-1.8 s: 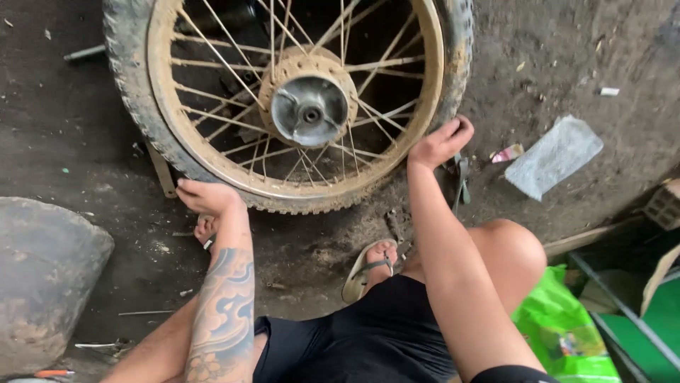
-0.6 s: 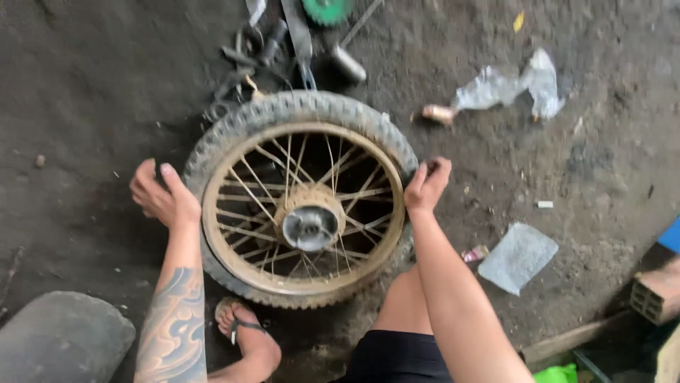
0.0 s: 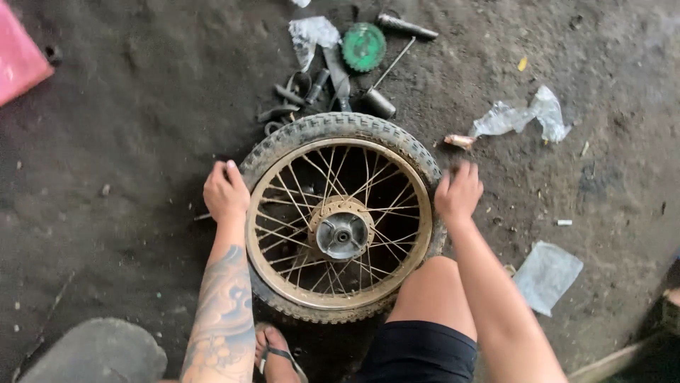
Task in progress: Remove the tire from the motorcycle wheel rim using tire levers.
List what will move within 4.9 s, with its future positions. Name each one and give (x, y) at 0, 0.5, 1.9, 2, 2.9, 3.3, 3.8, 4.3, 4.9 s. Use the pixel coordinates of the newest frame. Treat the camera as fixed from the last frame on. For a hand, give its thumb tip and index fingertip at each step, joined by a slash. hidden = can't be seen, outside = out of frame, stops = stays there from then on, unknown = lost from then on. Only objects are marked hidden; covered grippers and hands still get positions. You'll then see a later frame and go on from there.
spoked motorcycle wheel with tire: (340, 221) (341, 226) (374, 261) (371, 256) (377, 247) (380, 255) (361, 274) (347, 271) (328, 294)
left hand: (231, 162)/(232, 174) (235, 161)/(234, 175) (331, 181)/(316, 176) (328, 180)/(319, 184) (362, 184)/(352, 180) (360, 182)/(354, 175) (253, 266)/(240, 266) (258, 259)/(254, 255) (261, 326)/(249, 325)
right hand: (444, 171)/(454, 169) (419, 151)/(431, 159) (423, 190)/(431, 190) (422, 190)/(430, 188) (407, 187)/(417, 190) (420, 199)/(428, 195) (429, 188)/(436, 182) (428, 189)/(432, 185) (259, 244)/(260, 228)

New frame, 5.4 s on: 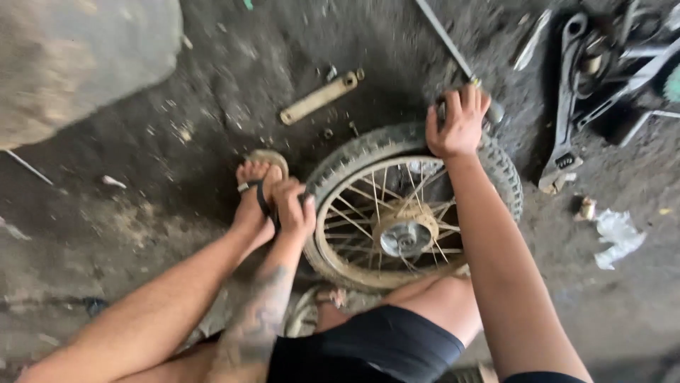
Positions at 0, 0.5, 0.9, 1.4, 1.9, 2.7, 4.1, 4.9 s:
spoked motorcycle wheel with tire: (406, 216) (424, 235) (407, 218) (429, 220) (436, 224) (427, 216) (392, 185) (412, 207)
left hand: (313, 192)/(306, 184) (314, 221)/(308, 209) (305, 212)/(300, 209) (362, 135)/(353, 128) (425, 142)/(424, 126) (434, 155)/(429, 143) (300, 193)/(280, 185) (319, 203)/(307, 197)
right hand: (430, 110)/(442, 102) (469, 165)/(490, 168) (519, 233)/(522, 235) (507, 232)/(509, 231) (518, 235)/(522, 235) (373, 289)/(372, 290) (369, 284)/(367, 285) (441, 280)/(441, 280)

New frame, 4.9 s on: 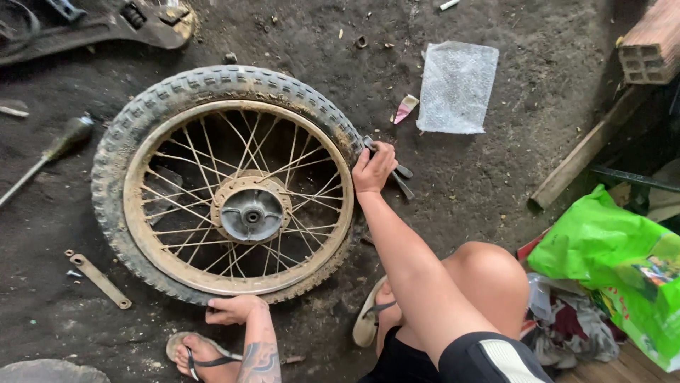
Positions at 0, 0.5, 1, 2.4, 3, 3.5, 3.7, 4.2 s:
spoked motorcycle wheel with tire: (239, 194) (232, 182) (216, 167) (216, 159) stops
steel tire lever: (399, 183) (391, 169) (409, 207) (328, 268) (326, 282) (331, 265) (294, 256) (349, 270)
left hand: (208, 305)/(211, 307) (211, 276)/(190, 303) (332, 284)/(328, 286) (317, 288)/(314, 278) (312, 295)/(305, 283) (313, 295)/(310, 284) (312, 296)/(311, 283) (306, 295)/(305, 285)
right hand: (368, 151)/(372, 147) (391, 184)/(402, 177) (413, 234)/(410, 232) (340, 278)/(338, 280) (338, 333)/(342, 318) (342, 272)/(349, 280) (275, 240)/(297, 251) (367, 285)/(352, 280)

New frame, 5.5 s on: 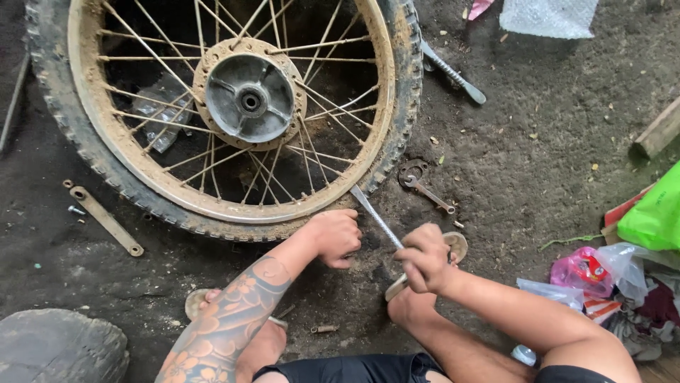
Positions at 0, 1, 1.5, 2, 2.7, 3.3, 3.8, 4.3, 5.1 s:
spoked motorcycle wheel with tire: (239, 85) (234, 82) (234, 89) (249, 88) (251, 69) (238, 89) (232, 92) (229, 81) (239, 82)
steel tire lever: (391, 234) (389, 216) (369, 204) (372, 233) (368, 192) (352, 179) (324, 177) (321, 152) (315, 153)
left hand: (350, 263)/(345, 248) (348, 265)/(344, 248) (347, 266)/(342, 252) outside outside outside outside outside outside
right hand: (410, 264)/(400, 259) (412, 262)/(412, 261) (368, 248)/(385, 251) (405, 293)/(405, 280) (401, 211)/(403, 237) (297, 168)/(315, 203) (268, 106)/(259, 136) (283, 68)/(270, 98) (238, 75)/(293, 49)

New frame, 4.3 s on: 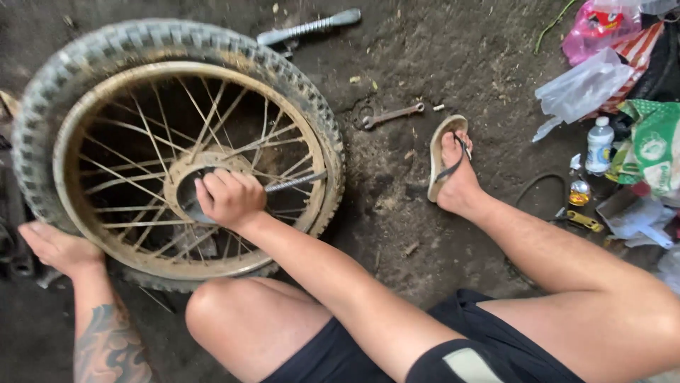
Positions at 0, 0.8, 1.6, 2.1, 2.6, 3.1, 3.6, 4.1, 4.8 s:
spoked motorcycle wheel with tire: (193, 172) (198, 171) (190, 199) (176, 199) (182, 201) (189, 201) (185, 200) (178, 195) (187, 197)
steel tire lever: (308, 28) (308, 28) (308, 28) (299, 25) (354, 32) (363, 85) (369, 91) (372, 35) (381, 98)
left hand: (28, 224)/(26, 220) (36, 226)/(52, 230) (223, 205)/(210, 193) (198, 192)/(189, 190) (196, 197)/(190, 192) (203, 202)/(192, 192) stops
right hand: (197, 178)/(212, 193) (186, 198)/(192, 150) (221, 157)/(212, 136) (309, 47)/(289, 14) (367, 37)/(361, 34) (378, 83)/(347, 85) (382, 84)/(355, 96) (362, 66)/(354, 69) (375, 110)/(371, 114)

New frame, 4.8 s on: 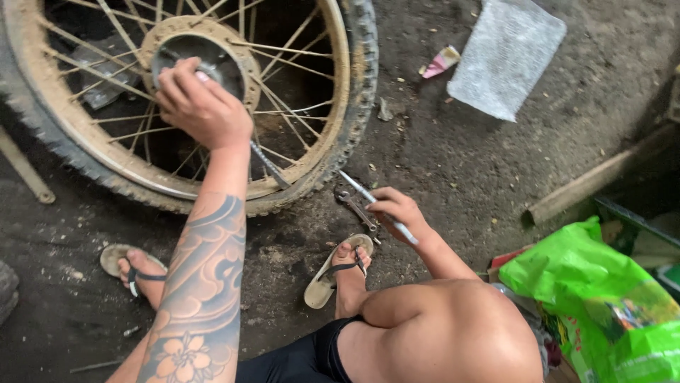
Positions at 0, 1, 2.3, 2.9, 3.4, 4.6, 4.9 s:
steel tire lever: (257, 152) (258, 154) (259, 171) (258, 171) (254, 152) (256, 146) (273, 185)
steel tire lever: (378, 206) (362, 193) (350, 181) (349, 179) (352, 194) (348, 187) (342, 188)
left hand: (193, 80)/(195, 65) (197, 83)/(196, 67) (212, 126)/(226, 118) (205, 124)/(222, 124) (195, 78)/(171, 46) (196, 76)/(193, 55) (245, 169)/(260, 160)
right hand: (372, 209)/(368, 207) (362, 200)/(355, 180) (354, 195)/(344, 168) (350, 189)/(341, 172) (351, 190)/(352, 200) (350, 185)/(341, 186) (348, 188)/(338, 189)

